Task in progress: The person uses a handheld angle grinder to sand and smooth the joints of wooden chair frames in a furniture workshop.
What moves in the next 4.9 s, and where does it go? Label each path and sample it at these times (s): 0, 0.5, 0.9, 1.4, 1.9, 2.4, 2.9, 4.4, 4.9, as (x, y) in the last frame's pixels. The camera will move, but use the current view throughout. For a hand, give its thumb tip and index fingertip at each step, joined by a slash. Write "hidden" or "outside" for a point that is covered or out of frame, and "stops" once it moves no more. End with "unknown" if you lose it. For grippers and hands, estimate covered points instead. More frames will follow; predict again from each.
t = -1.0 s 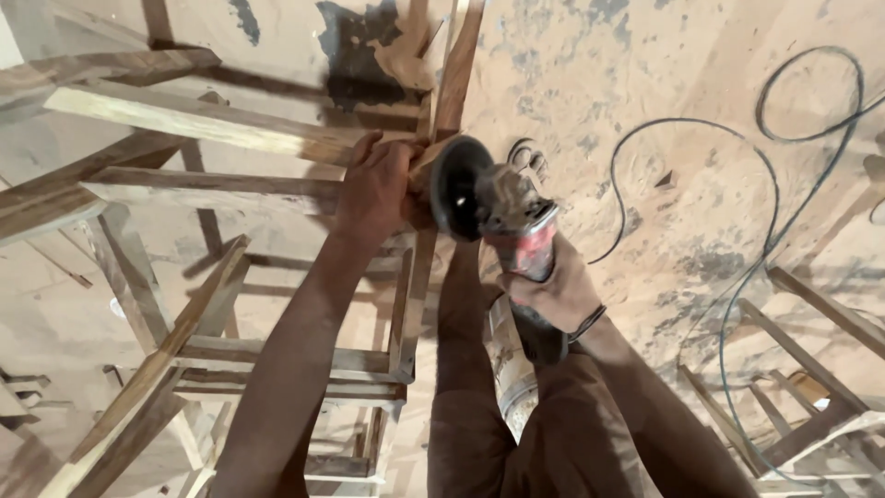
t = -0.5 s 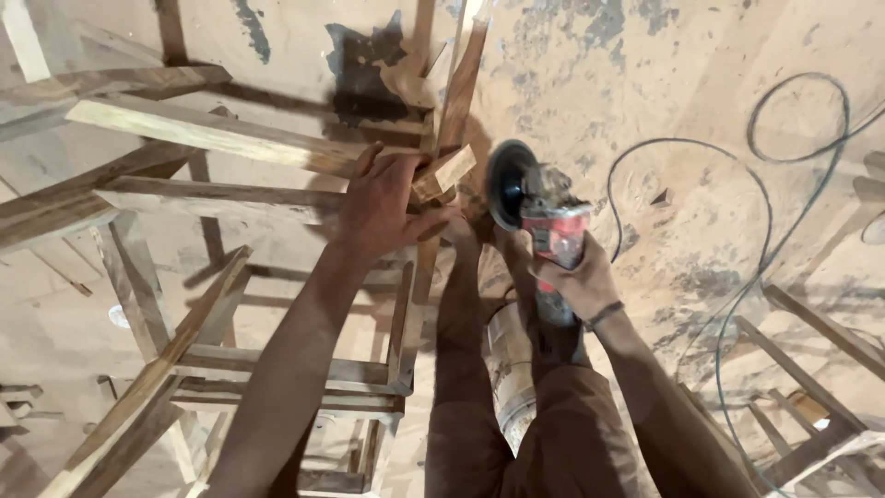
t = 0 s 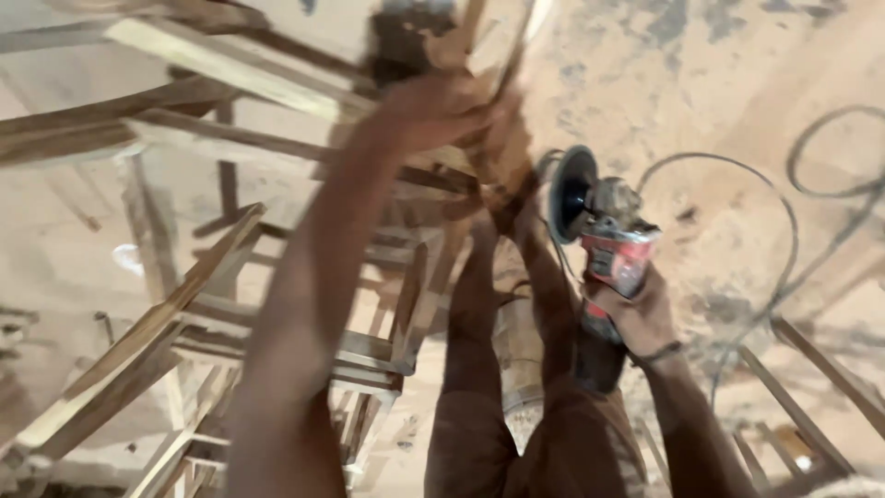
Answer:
red and black angle grinder: (615, 259) (614, 252) (612, 250) (616, 249) (618, 251) (620, 245) (620, 247) (619, 253) (576, 257)
wooden chair frame: (380, 125) (380, 117) (376, 119) (372, 125) (374, 117) (378, 124) (379, 124) (377, 137) (400, 126)
left hand: (486, 116)/(457, 64) (496, 113)/(468, 81) (498, 114)/(469, 85) (507, 86)/(478, 77) (513, 78)/(486, 78) (508, 102)/(479, 86) (511, 98)/(487, 81) (484, 176)/(486, 124) (463, 141)/(468, 129)
right hand: (589, 288)/(594, 260) (592, 283)/(599, 259) (590, 280)/(595, 259) (592, 282)/(596, 255) (594, 282)/(602, 258) (595, 280)/(601, 256) (591, 280)/(601, 255) (593, 281)/(601, 254) (558, 283)/(572, 243)

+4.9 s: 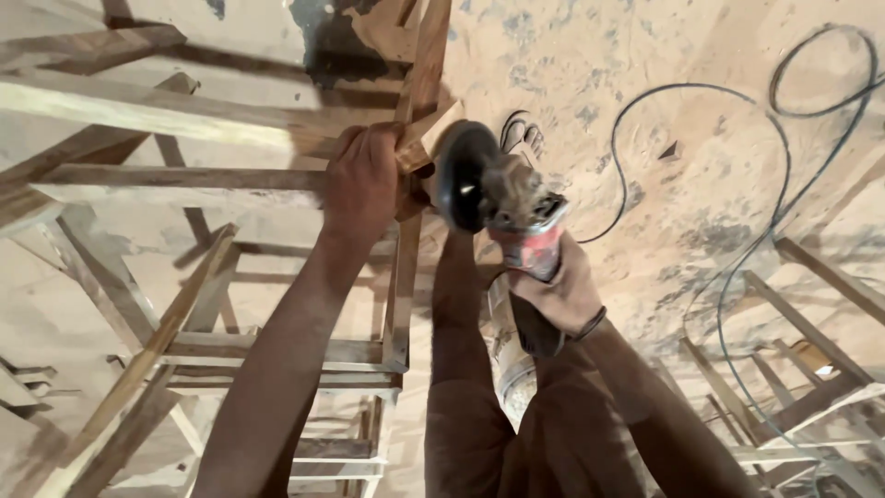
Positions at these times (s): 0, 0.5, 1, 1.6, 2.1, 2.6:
red and black angle grinder: (528, 246) (534, 215) (517, 223) (512, 231) (550, 225) (569, 241)
wooden chair frame: (325, 145) (331, 153) (327, 151) (327, 156) (286, 156) (297, 152)
left hand: (393, 149)/(395, 137) (398, 156)/(397, 144) (398, 157)/(397, 139) (398, 162)/(398, 143) (404, 161)/(375, 132) (425, 120)/(385, 65)
right hand: (514, 275)/(522, 233) (518, 246)/(527, 207) (495, 258)/(510, 216) (488, 270)/(510, 225) (529, 257)/(543, 225) (546, 271)/(552, 242)

